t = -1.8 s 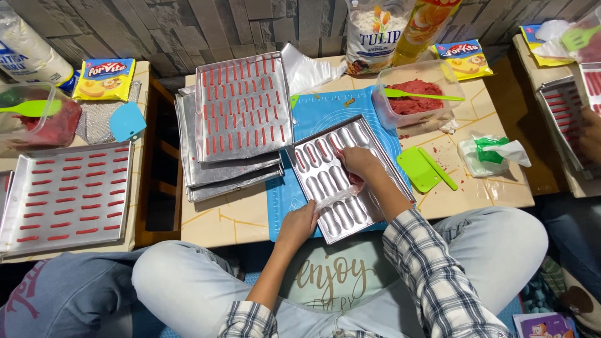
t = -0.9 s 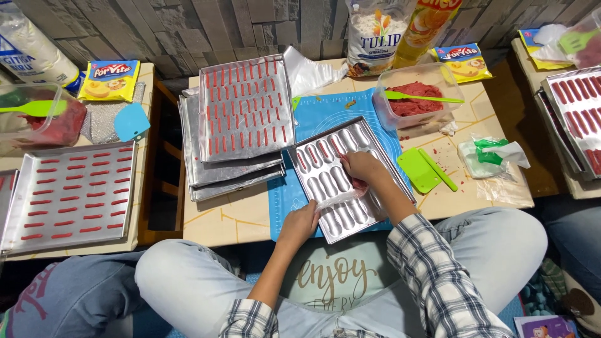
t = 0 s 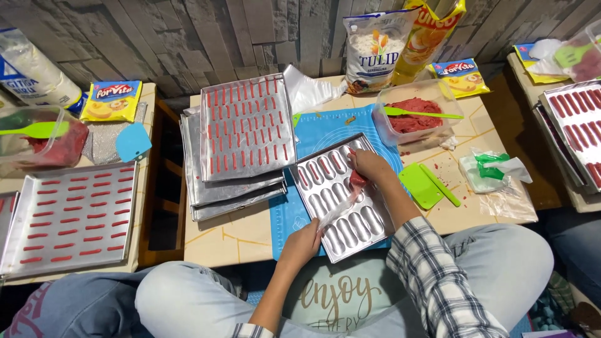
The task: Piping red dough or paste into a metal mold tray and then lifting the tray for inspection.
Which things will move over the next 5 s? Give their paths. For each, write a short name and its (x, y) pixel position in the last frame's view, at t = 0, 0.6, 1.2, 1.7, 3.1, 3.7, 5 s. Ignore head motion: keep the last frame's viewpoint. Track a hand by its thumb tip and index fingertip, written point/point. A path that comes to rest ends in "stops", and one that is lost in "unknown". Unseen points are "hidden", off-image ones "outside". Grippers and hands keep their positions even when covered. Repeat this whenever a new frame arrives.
clear piping bag of red dough: (357, 182) (355, 185) (355, 186) (355, 186) (358, 191) (362, 194) (371, 235)
left hand: (319, 231)/(317, 223) (319, 230)/(318, 221) (319, 230)/(319, 223) (322, 232)/(319, 226) (324, 239)/(324, 218) (324, 241)/(322, 218) (305, 246)/(304, 214)
right hand: (350, 155)/(358, 161) (344, 158)/(355, 162) (343, 157)/(354, 162) (345, 157)/(354, 162) (350, 163)/(356, 168) (352, 166)/(358, 170) (376, 211)/(377, 220)

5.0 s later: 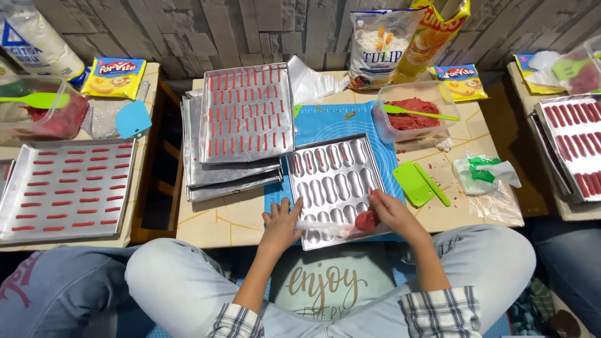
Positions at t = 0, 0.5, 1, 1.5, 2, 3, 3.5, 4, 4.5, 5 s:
clear piping bag of red dough: (364, 222) (339, 239) (337, 228) (343, 231) (341, 234) (345, 242) (369, 225) (412, 187) (383, 169) (374, 169)
left hand: (300, 231)/(300, 200) (335, 255)/(338, 219) (325, 242)/(336, 242) (353, 252)/(343, 259) (352, 258)/(342, 264) (351, 255)/(341, 261) (345, 250)/(348, 242) (304, 226)/(308, 213) (323, 236)/(323, 229) (322, 236)/(323, 230)
right hand: (370, 198)/(371, 208) (342, 216)/(351, 227) (336, 232)/(340, 218) (328, 237)/(328, 221) (324, 241)/(321, 217) (342, 217)/(339, 232) (367, 200)/(356, 194) (389, 166)/(399, 168) (358, 151)/(371, 152) (352, 147)/(364, 148)

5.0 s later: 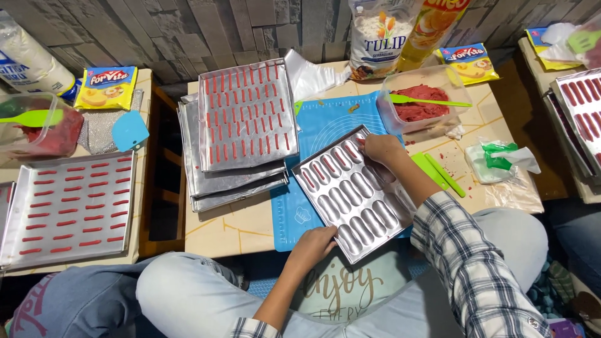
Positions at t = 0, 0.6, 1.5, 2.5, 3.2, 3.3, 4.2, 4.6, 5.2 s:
clear piping bag of red dough: (383, 167) (381, 168) (385, 172) (387, 175) (391, 181) (391, 184) (354, 224) stops
left hand: (333, 244)/(334, 237) (333, 244)/(334, 237) (332, 243)/(331, 236) (331, 244)/(330, 236) (329, 244)/(330, 236) (328, 243)/(328, 235) (324, 237)/(314, 212) (326, 236)/(317, 212) (325, 236)/(321, 218)
right hand: (360, 146)/(372, 145) (367, 143)/(373, 145) (375, 146)/(375, 148) (375, 152)/(377, 156) (385, 158)/(383, 162) (385, 164)/(385, 166) (327, 208)/(338, 210) stops

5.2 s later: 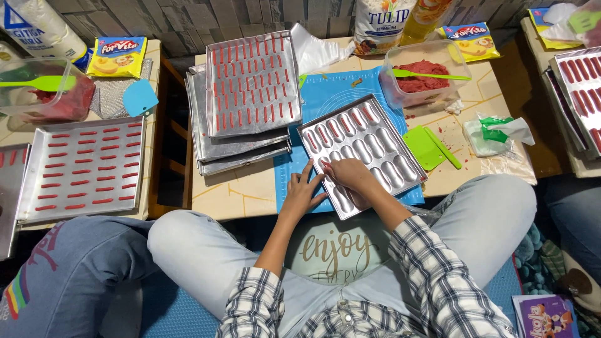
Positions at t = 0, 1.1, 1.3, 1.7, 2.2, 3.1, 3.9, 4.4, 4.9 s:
clear piping bag of red dough: (354, 183) (355, 187) (356, 187) (357, 190) (359, 192) (366, 188) stops
right hand: (327, 167)/(337, 170) (330, 171)/(339, 175) (332, 172)/(341, 178) (334, 175)/(342, 181) (334, 181)/(342, 183) (341, 162)/(348, 166) (339, 165)/(346, 167) (339, 165)/(347, 170) (339, 168)/(348, 175)

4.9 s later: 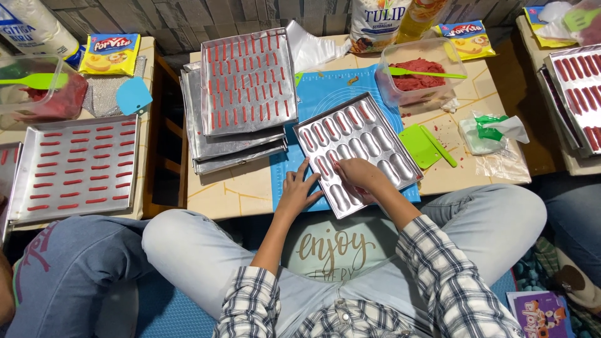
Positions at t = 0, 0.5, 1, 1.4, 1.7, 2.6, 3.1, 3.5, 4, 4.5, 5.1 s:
clear piping bag of red dough: (362, 189) (362, 189) (363, 190) (363, 190) (365, 191) (366, 195) (366, 193) (363, 201) (348, 196) stops
left hand: (322, 190)/(319, 176) (322, 190)/(319, 177) (322, 189)/(318, 176) (322, 189)/(318, 176) (322, 190)/(318, 176) (366, 212)/(363, 189) (365, 210)/(366, 200) (359, 198)/(355, 210) (356, 196)/(345, 211) (356, 203)/(344, 213) (357, 205)/(344, 213)
right hand: (335, 166)/(344, 173) (336, 169)/(345, 175) (337, 171)/(347, 178) (339, 173)/(348, 178) (340, 173)/(347, 180) (379, 169)/(374, 182) (383, 165)/(369, 172) (368, 173)/(354, 182) (333, 190)/(336, 189) (330, 188)/(334, 179) (334, 183)/(334, 189)

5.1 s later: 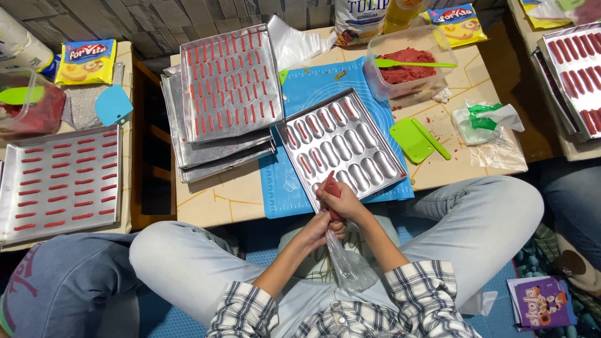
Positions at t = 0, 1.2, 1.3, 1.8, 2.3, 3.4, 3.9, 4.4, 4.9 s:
clear piping bag of red dough: (333, 204) (357, 191) (364, 185) stops
left hand: (341, 211)/(329, 220) (344, 215)/(348, 210) (326, 210)/(332, 210) (319, 210)/(319, 212) (317, 209)/(319, 213) (318, 207)/(318, 200) stops
right hand: (316, 191)/(317, 197) (347, 165)/(344, 172) (347, 164)/(354, 164) (337, 163)/(350, 165) (335, 160)/(349, 162) (333, 159)/(346, 163) (334, 160)/(346, 165) stops

